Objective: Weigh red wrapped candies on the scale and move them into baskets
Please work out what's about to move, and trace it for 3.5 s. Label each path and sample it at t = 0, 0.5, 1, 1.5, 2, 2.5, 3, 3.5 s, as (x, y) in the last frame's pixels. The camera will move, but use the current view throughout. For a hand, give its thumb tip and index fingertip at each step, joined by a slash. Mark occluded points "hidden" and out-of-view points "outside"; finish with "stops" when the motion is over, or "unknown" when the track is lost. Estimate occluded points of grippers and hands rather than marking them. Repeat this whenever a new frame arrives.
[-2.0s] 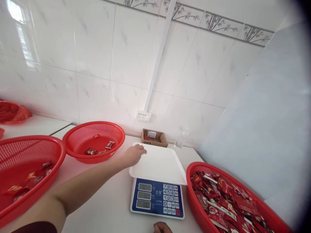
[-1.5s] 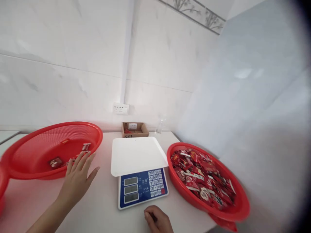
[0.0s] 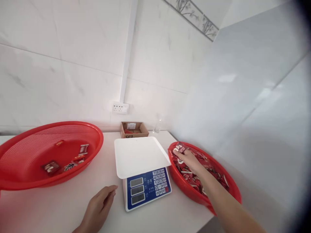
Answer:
dark red candy packet with white label: hidden (148, 161) (144, 159) (139, 165) stops
small dark red wrapped candy: hidden (134, 155) (134, 155) (134, 155) (134, 155) (137, 147) hidden hidden
dark red candy packet with white label: (179, 149) (146, 148) (148, 147) (148, 153) (141, 154) (142, 150) (145, 156) (145, 158)
right hand: (174, 150)/(172, 151) (140, 151)/(141, 154) (142, 151)/(141, 152) (148, 153)/(145, 152) (141, 154)/(138, 151) (140, 151)/(138, 145) (191, 165)/(188, 161) (151, 163)/(141, 157)

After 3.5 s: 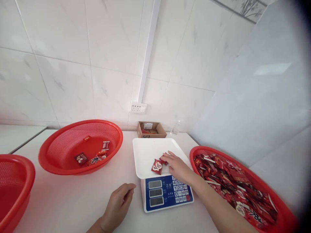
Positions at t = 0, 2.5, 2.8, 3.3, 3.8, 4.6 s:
left hand: (132, 190)/(136, 188) (98, 167)/(104, 159) (105, 167)/(111, 160) (108, 169)/(113, 162) (111, 170)/(115, 163) (113, 171)/(116, 165)
right hand: (170, 166)/(159, 158) (212, 174)/(209, 175) (220, 169)/(216, 167) unknown

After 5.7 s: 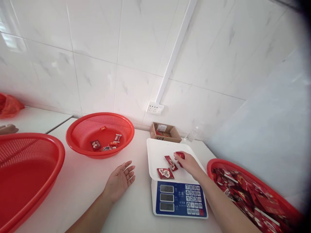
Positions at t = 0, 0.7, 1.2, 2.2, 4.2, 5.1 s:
shiny red candy packet with gold label: (180, 155) (185, 162) (187, 160) (201, 155) (175, 170) (175, 170)
right hand: (174, 153)/(174, 156) (185, 149)/(184, 148) (191, 149)/(188, 151) (199, 159)/(200, 152) (239, 190)/(236, 186) (213, 182)/(207, 174)

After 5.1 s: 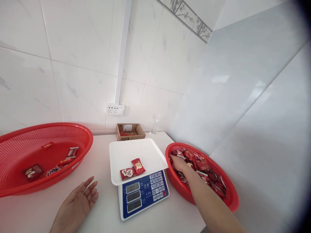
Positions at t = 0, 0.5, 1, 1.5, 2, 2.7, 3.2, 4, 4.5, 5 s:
pinkish red candy packet with white pattern: hidden (179, 157) (177, 154) (129, 161) stops
red candy packet with blue and white lettering: hidden hidden hidden hidden hidden hidden hidden (192, 154) (189, 151) (147, 159)
right hand: (171, 164)/(167, 159) (180, 160)/(178, 160) (176, 154)/(174, 153) (133, 160)/(131, 156) (129, 171)/(128, 159) unknown

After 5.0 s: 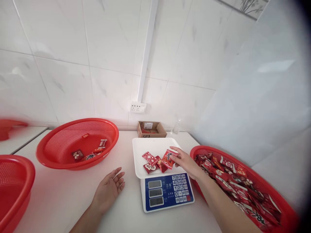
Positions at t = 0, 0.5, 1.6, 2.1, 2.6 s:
red candy packet with blue and white lettering: (170, 158) (163, 159) (163, 159) (163, 159) hidden
red candy packet with round white logo: hidden hidden (210, 165) (222, 167) (161, 156)
right hand: (170, 155)/(170, 147) (183, 155)/(181, 150) (209, 169)/(211, 172) (221, 160)/(218, 156) (161, 148)/(160, 145)

